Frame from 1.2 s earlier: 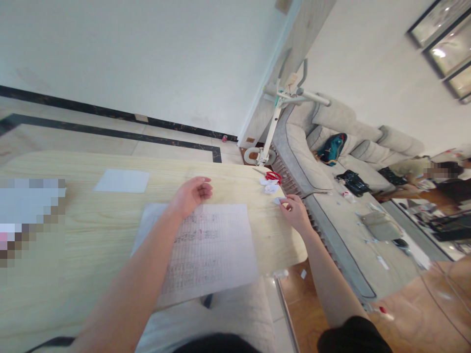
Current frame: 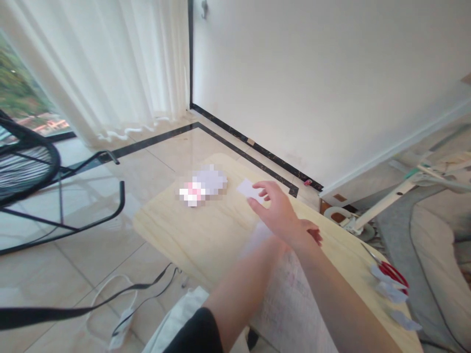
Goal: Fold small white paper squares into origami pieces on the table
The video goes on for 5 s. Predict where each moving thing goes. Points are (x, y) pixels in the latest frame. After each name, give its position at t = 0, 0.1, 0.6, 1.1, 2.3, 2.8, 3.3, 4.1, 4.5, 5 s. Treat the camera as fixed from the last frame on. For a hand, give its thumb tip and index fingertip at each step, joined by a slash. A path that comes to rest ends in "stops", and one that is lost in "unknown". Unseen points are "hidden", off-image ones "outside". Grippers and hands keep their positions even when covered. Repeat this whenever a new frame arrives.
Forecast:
white paper square: (250, 191) (250, 191) (250, 191) (250, 191) (250, 191) (250, 191) (248, 189) (280, 178) (327, 212) (326, 224)
right hand: (253, 198)/(254, 188) (237, 189)/(238, 183) (222, 182)/(229, 185) (222, 181)/(228, 183) (227, 180)/(227, 183) (246, 188)/(250, 183) (249, 196)/(251, 194) (292, 180)/(289, 180) (332, 220)/(329, 220) (331, 231)/(326, 229)

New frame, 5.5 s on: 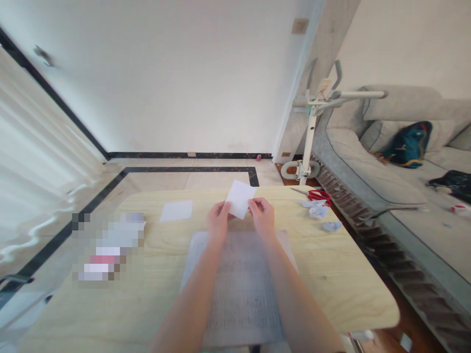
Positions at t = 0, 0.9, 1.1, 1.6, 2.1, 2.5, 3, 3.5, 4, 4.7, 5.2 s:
white paper square: (240, 199) (243, 207) (242, 206) (242, 205) (236, 203) (236, 202) (240, 202) (240, 205) (244, 202) (243, 208) (242, 208)
right hand: (250, 201)/(250, 203) (252, 203)/(251, 197) (251, 202)/(253, 194) (251, 201)/(251, 205) (247, 204)/(246, 204) (248, 203)/(247, 204) (251, 202)/(250, 201) (253, 201)/(251, 202) (257, 199)/(255, 200) (262, 196)/(248, 197) (261, 196)/(248, 194)

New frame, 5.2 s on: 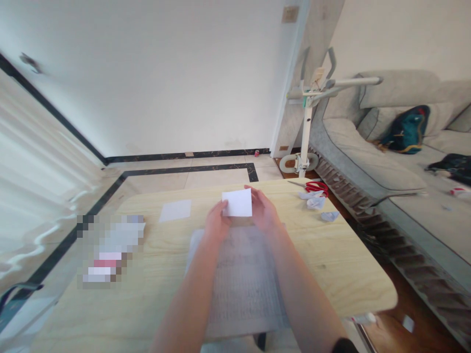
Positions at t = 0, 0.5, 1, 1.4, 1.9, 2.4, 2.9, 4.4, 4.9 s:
white paper square: (237, 203) (240, 209) (243, 210) (244, 210) (244, 211) (244, 210) (245, 210) (244, 208) (239, 209)
left hand: (229, 201)/(230, 199) (237, 206)/(238, 203) (242, 205)/(245, 204) (242, 205)/(246, 205) (242, 206)/(247, 205) (243, 205)/(248, 205) (243, 205)/(248, 205) (242, 206)/(241, 199) (234, 204)/(235, 204)
right hand: (257, 190)/(245, 189) (241, 200)/(238, 193) (243, 199)/(242, 199) stops

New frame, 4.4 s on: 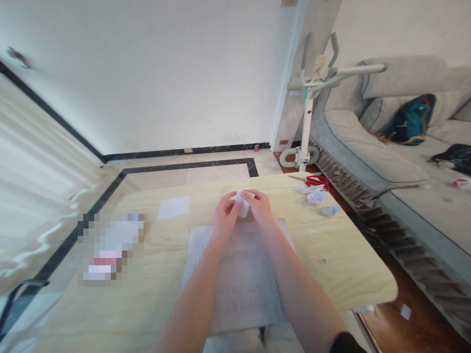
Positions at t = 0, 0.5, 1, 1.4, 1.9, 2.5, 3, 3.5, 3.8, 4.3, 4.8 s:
white paper square: (243, 204) (238, 205) (237, 204) (235, 204) (235, 203) (239, 197) (243, 196) (243, 196) (243, 196) (239, 194) (238, 195)
left hand: (241, 203)/(240, 195) (232, 200)/(234, 200) (232, 200)/(234, 200) (230, 199)/(232, 199) (230, 199)/(232, 199) (237, 200)/(233, 193) (240, 201)/(237, 192) (240, 202)/(236, 192) (240, 202)/(236, 192) (235, 200)/(230, 190) (232, 199)/(230, 191)
right hand: (243, 193)/(241, 193) (240, 195)/(239, 195) (244, 192)/(241, 197) (243, 194)/(242, 196) (243, 194)/(241, 199) (249, 190)/(247, 198) (245, 193)/(242, 194) (246, 192)/(242, 193) (246, 193)/(243, 193) (242, 194)/(245, 204) (242, 193)/(244, 206)

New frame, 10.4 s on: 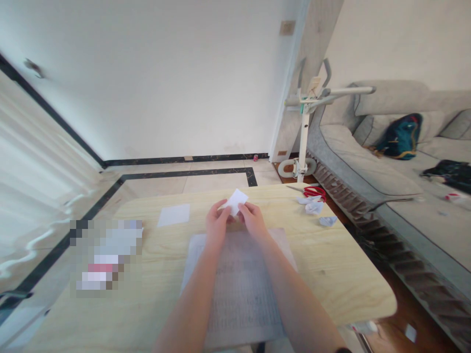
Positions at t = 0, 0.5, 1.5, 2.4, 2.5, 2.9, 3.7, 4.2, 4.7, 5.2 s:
left hand: (231, 208)/(228, 201) (229, 206)/(230, 210) (235, 210)/(237, 214) (232, 210)/(234, 214) (231, 210)/(234, 214) (228, 207)/(230, 214) (230, 207)/(230, 219) (230, 207)/(231, 217) (228, 205)/(228, 209) (227, 204)/(230, 212)
right hand: (239, 205)/(241, 217) (240, 205)/(241, 217) (242, 206)/(243, 214) (245, 204)/(243, 214) (245, 204)/(243, 214) (245, 205)/(242, 215) (247, 203)/(244, 214) (245, 201)/(242, 204) (245, 201)/(242, 202) (242, 203)/(242, 211)

